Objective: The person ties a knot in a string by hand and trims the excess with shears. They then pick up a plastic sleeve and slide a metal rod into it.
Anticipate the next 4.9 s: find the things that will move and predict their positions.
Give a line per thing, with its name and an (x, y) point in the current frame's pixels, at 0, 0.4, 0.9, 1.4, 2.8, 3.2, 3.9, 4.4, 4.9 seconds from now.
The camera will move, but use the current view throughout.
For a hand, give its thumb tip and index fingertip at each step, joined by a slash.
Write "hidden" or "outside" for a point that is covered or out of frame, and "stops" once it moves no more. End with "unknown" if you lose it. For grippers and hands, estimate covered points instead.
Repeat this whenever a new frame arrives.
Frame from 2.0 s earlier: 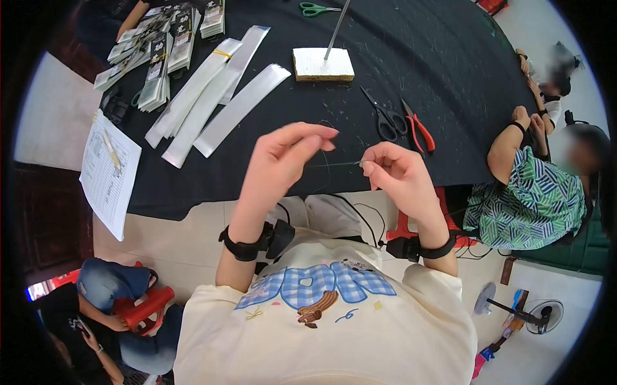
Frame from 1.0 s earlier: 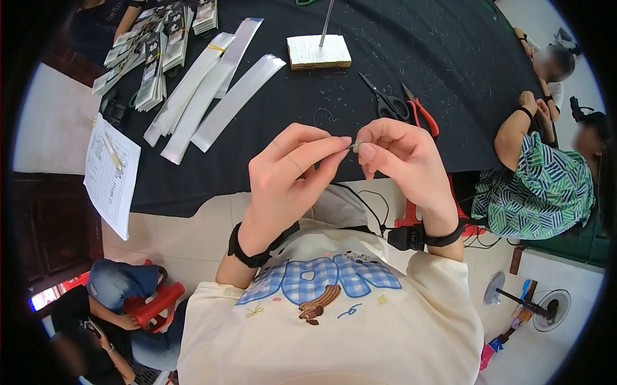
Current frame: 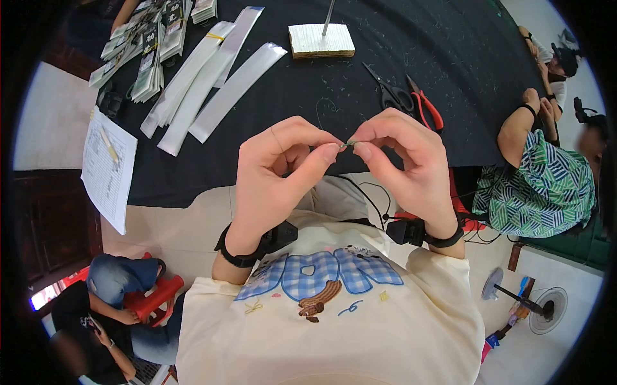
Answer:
thin green string with small fitting: (347, 144) (345, 151) (341, 155) (341, 157) (337, 152) (338, 148) (335, 146) (336, 129) (316, 111)
left hand: (330, 152)/(336, 145) (331, 158)/(339, 153) (329, 162)/(335, 158) (328, 163)/(329, 161) (325, 160)/(332, 154) (324, 153)/(329, 150) (322, 149)/(328, 149) (324, 128)/(332, 135) (304, 114)/(312, 119)
right hand: (360, 149)/(359, 139) (360, 152)/(356, 139) (356, 156)/(351, 142) (354, 158)/(348, 146) unknown

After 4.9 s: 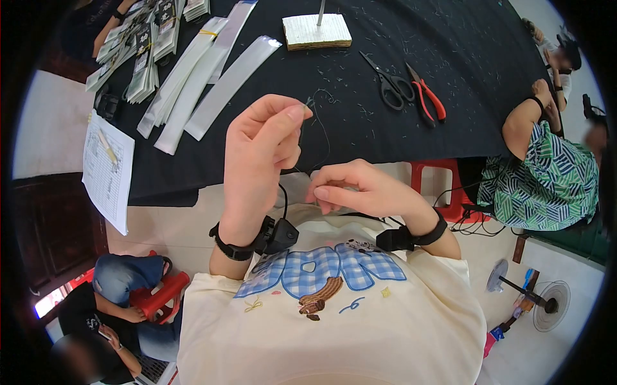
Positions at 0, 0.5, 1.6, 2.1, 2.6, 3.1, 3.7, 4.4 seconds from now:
thin green string with small fitting: (309, 104) (314, 106) (343, 125) (354, 131) (352, 134) (350, 138) (350, 140) (334, 119)
left hand: (295, 108)/(304, 113) (300, 109)/(310, 114) (335, 132)/(335, 128) (344, 139)/(343, 136) (345, 143)/(345, 136) (343, 145)/(343, 139) (342, 151)/(341, 143) (326, 123)/(325, 114)
right hand: (321, 192)/(313, 201) (334, 179)/(322, 185) (372, 114)/(349, 120) (378, 107)/(355, 113) (376, 109)/(353, 112) (374, 110)/(350, 114) (375, 108)/(349, 112) (332, 144)/(333, 136)

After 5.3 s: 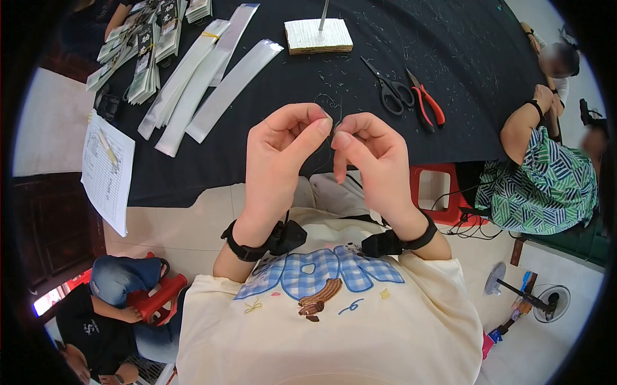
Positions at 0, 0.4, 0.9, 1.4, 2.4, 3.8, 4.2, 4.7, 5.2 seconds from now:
thin green string with small fitting: (335, 127) (345, 143) (348, 151) (346, 148) (344, 142) (341, 152) (339, 153) (337, 140) (335, 136)
left hand: (323, 125)/(325, 117) (330, 148)/(335, 139) (334, 159)/(339, 150) (330, 158)/(337, 149) (330, 158)/(335, 150) (334, 156)/(333, 154) (333, 157)/(333, 156) (333, 149)/(336, 146) (332, 142)/(336, 140)
right hand: (339, 137)/(336, 132) (350, 150)/(346, 151) (353, 154)/(347, 158) (352, 152)/(348, 156) (350, 145)/(343, 155) (347, 152)/(348, 150) (346, 151)/(345, 149) (343, 138)/(337, 138) (345, 132)/(338, 135)

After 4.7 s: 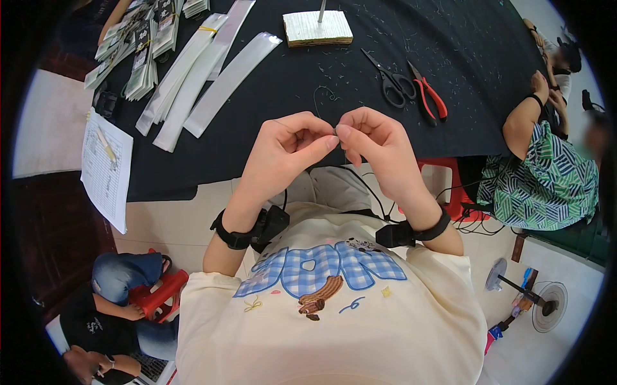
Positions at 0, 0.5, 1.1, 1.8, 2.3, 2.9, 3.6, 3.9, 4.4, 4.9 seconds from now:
thin green string with small fitting: (336, 132) (334, 128) (332, 127) (340, 153) (344, 150) (342, 160) (351, 141) (332, 165) (347, 147) (347, 148)
left hand: (332, 141)/(335, 139) (331, 134)/(335, 132) (330, 136)/(334, 132) (336, 159)/(337, 157) (338, 154)/(343, 152) (339, 162)/(341, 167) (263, 88)/(292, 97) (252, 84)/(283, 73) (259, 90)/(298, 81) (226, 86)/(271, 52)
right hand: (342, 130)/(336, 130) (344, 124)/(337, 127) (342, 125)/(338, 129) (344, 145)/(340, 145) (346, 141)/(341, 143) (349, 156)/(344, 153) (386, 147)/(383, 148) (363, 176)/(361, 170) (378, 147)/(375, 148) (380, 160)/(379, 160)

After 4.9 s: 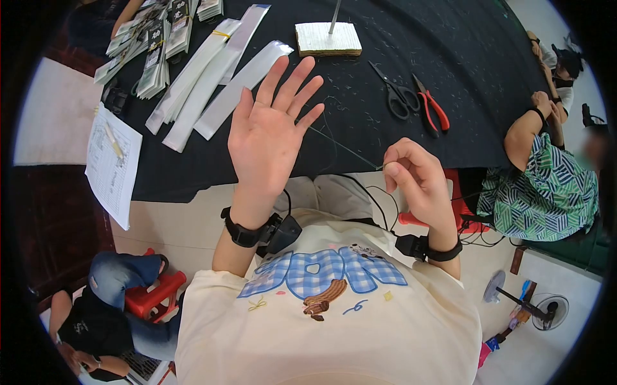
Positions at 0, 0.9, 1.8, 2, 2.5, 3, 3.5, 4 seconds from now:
thin green string with small fitting: (357, 154) (368, 165) (363, 167) (363, 166) (365, 167) (365, 164) stops
left hand: (244, 90)/(288, 60) (346, 168)/(354, 162) (344, 179)/(350, 172) (342, 178)/(349, 171) (346, 177)/(352, 172) (354, 170)/(356, 172) (353, 174)/(353, 171) (350, 171)/(349, 170)
right hand: (387, 167)/(386, 167) (379, 160)/(371, 158) (374, 166)/(367, 158) (374, 167)/(367, 159) (373, 168)/(369, 157) (370, 170)/(369, 153) (370, 167)/(375, 157) (367, 167)/(373, 159)

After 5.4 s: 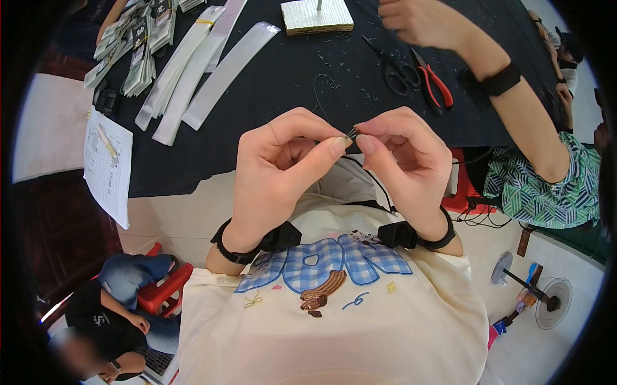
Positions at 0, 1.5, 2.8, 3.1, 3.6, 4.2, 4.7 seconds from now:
thin green string with small fitting: (351, 134) (355, 154) (356, 159) (357, 160) (360, 158) (360, 160) (360, 147)
left hand: (336, 148)/(342, 141) (339, 163)/(344, 163) (340, 161)/(345, 166) (343, 163)/(348, 165) (343, 163)/(349, 162) (346, 167)/(350, 169) (348, 152)/(351, 153)
right hand: (361, 145)/(359, 126) (366, 153)/(361, 140) (365, 161)/(362, 149) (366, 164)/(363, 151) (368, 161)/(366, 151) (367, 160)/(365, 152) (371, 146)/(362, 136)

